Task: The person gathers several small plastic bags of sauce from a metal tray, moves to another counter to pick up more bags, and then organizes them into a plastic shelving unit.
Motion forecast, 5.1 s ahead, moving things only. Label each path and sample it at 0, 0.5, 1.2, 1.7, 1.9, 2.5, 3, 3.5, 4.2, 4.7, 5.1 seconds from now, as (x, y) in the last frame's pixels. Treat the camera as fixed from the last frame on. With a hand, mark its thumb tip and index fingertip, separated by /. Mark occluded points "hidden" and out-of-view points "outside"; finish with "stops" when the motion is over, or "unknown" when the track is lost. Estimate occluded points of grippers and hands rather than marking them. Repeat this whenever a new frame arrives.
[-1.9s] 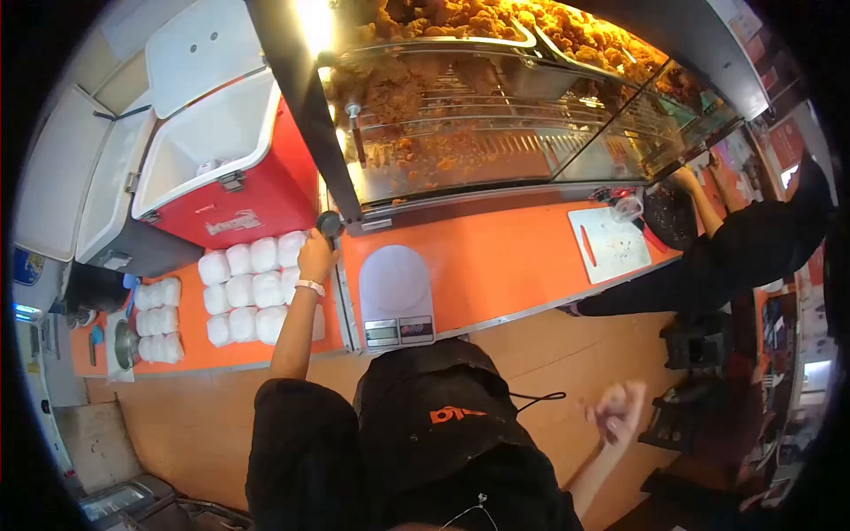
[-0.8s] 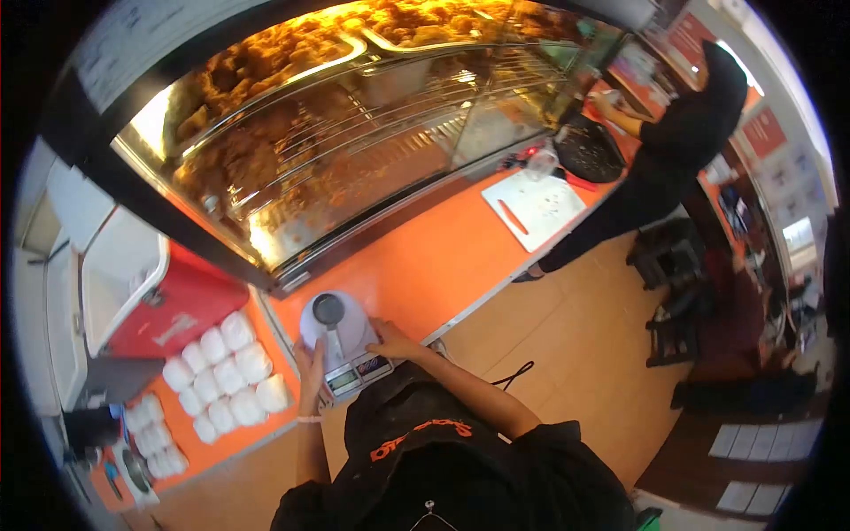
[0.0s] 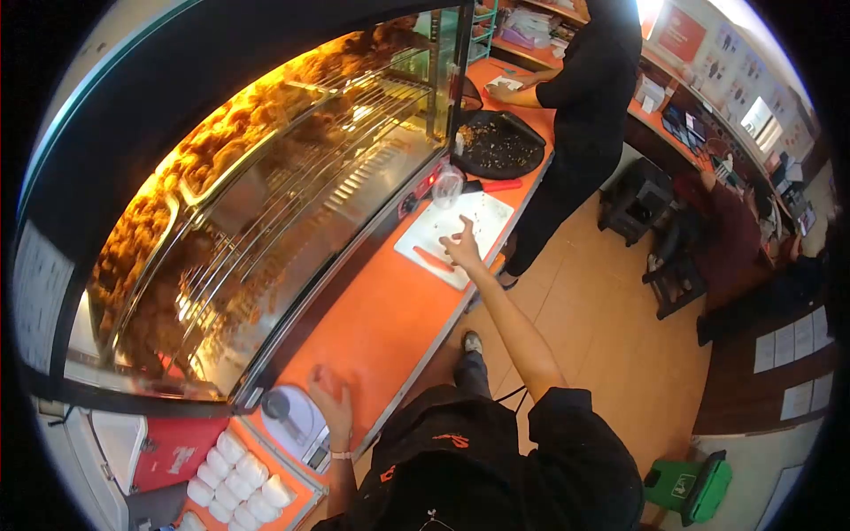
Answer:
clear plastic container: (448, 186) (466, 201) hidden hidden hidden hidden hidden hidden hidden hidden hidden
clear plastic glove: (460, 142) (470, 120) (518, 130) (513, 136) (522, 127) (436, 97) (458, 87) (458, 87) hidden hidden hidden
sliding glass door of the food warmer: (372, 133) (372, 133) (372, 133) (377, 122) (367, 129) (369, 122) (374, 110) (396, 102) hidden hidden hidden
left hand: (340, 385)/(311, 370) (486, 143)/(490, 134) (528, 154)/(533, 141) (454, 95)/(449, 71) (441, 105)/(433, 87) (440, 126)/(438, 102) (464, 106)/(460, 83) (623, 231)/(633, 209) (579, 196)/(573, 197) (554, 146)/(561, 144) (554, 143)/(566, 139)
right hand: (436, 241)/(460, 219) (464, 207)/(460, 204) (523, 154)/(522, 148) (528, 136)/(531, 133) (534, 130)/(539, 127) (446, 93)/(445, 87) (514, 143)/(514, 135) (633, 347)/(628, 351) (626, 285)/(622, 288) (670, 249)/(666, 252) (614, 140)/(615, 136)

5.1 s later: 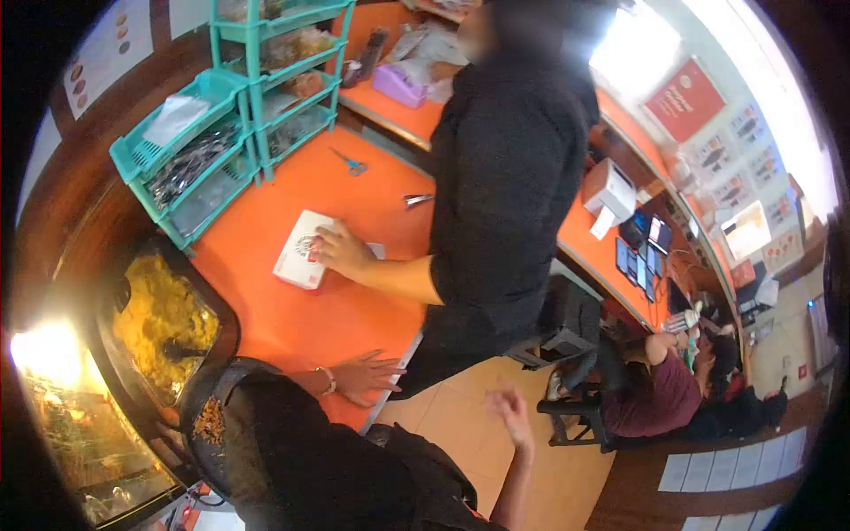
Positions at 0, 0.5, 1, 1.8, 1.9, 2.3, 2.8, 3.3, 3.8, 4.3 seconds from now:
right hand: (499, 398)/(509, 378) (528, 292)/(511, 285) (530, 295)/(499, 285) unknown

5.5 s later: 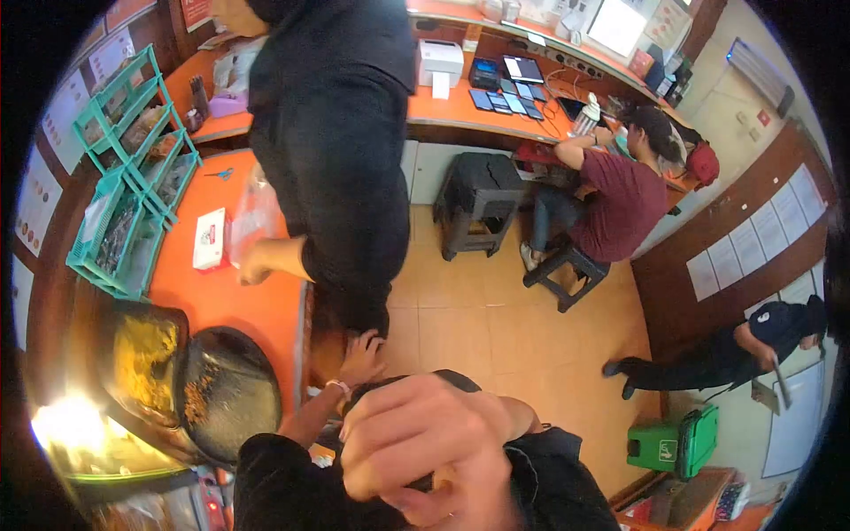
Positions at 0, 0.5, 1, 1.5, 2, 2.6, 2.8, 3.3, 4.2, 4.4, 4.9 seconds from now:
left hand: (388, 360)/(382, 339) (466, 444)/(462, 442) outside outside outside outside outside outside unknown
right hand: (381, 504)/(355, 529) (460, 401)/(451, 396) (456, 476)/(453, 471) outside unknown

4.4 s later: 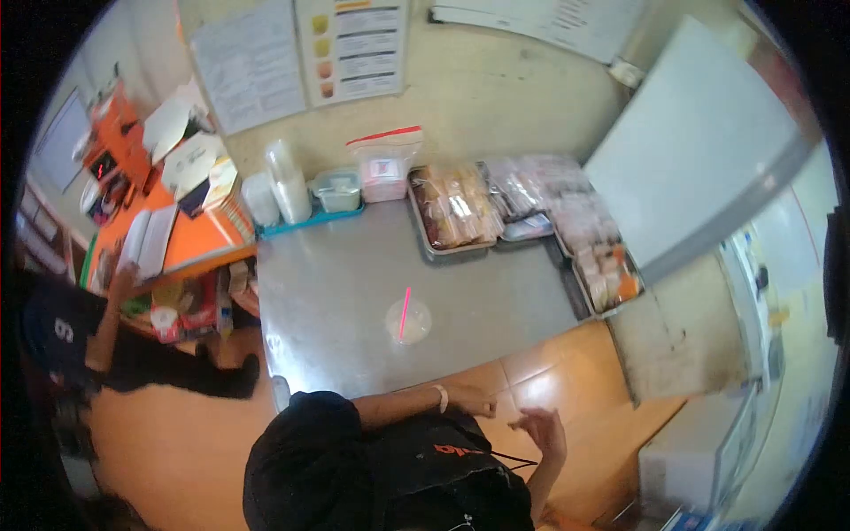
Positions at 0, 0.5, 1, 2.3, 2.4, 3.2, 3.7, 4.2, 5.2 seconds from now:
metal tray of brown sauce bags: (453, 210) (453, 210) (453, 210) (453, 210) (453, 210) (457, 205) (455, 208) (451, 207) (480, 276)
bundle of empty clear zip bags: (527, 228) (527, 228) (527, 228) (527, 228) (527, 228) (519, 228) (532, 208) (636, 240) (651, 252)
left hand: (493, 414)/(493, 413) (414, 356)/(456, 368) (404, 218)/(407, 201) (433, 413)/(431, 411) (487, 367)/(483, 364) (475, 242)/(453, 254) (473, 243)/(450, 257) (470, 242)/(442, 259) (503, 316)/(477, 333)
right hand: (554, 408)/(522, 411) (533, 300)/(512, 323) (512, 346)/(485, 359) (612, 334)/(605, 334) (611, 326)/(604, 328) (533, 231)/(526, 224) (544, 212)/(539, 209) (646, 240)/(637, 233) (659, 257)/(651, 248)

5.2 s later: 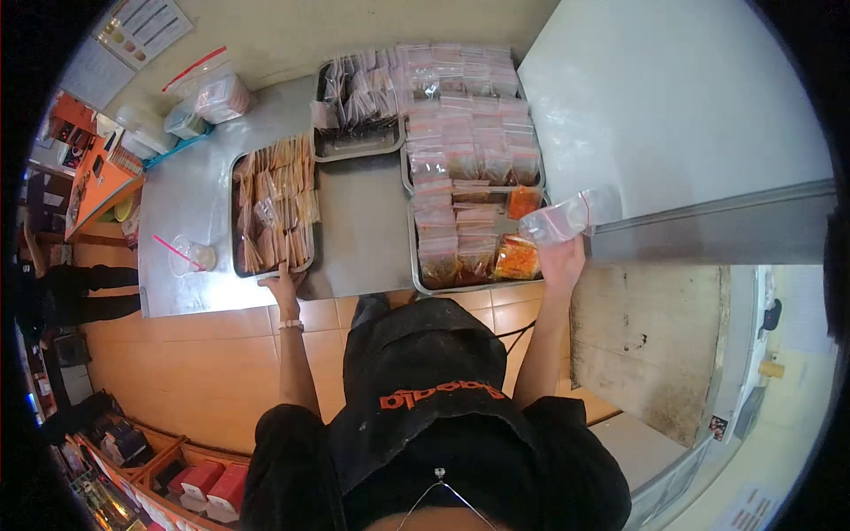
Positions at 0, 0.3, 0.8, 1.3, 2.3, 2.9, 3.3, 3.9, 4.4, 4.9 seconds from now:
metal tray of brown sauce bags: (275, 206) (291, 239) (348, 241) (359, 235) stops
bundle of empty clear zip bags: (570, 216) (565, 214) (557, 209) (544, 214) (352, 132) (359, 139) stops
left hand: (282, 259)/(265, 271) (301, 298)/(290, 296) (350, 308)/(328, 307) (371, 303)/(362, 301) (366, 317)/(363, 302) (297, 389)/(290, 387) (320, 175)/(306, 146) (344, 170)/(333, 145) (263, 276)/(240, 266) (305, 378)/(301, 378)

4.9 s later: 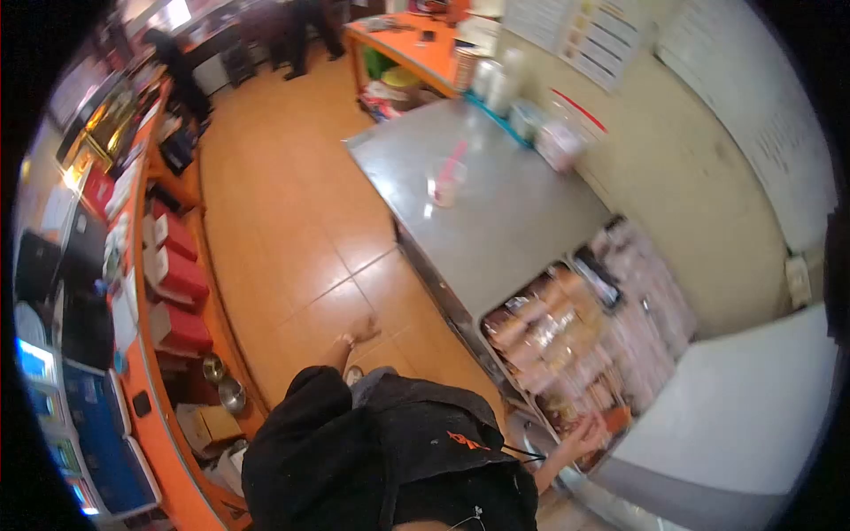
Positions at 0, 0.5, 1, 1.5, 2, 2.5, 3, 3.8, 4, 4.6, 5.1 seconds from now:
left hand: (377, 331)/(372, 326) (267, 393)/(270, 397) (247, 367)/(253, 369) (233, 300)/(238, 303) (210, 293)/(217, 299) (174, 160)/(176, 160) (185, 127)/(187, 130) (150, 122)/(144, 129) (149, 124)/(144, 127) (151, 125)/(144, 131) (154, 106)/(152, 113)

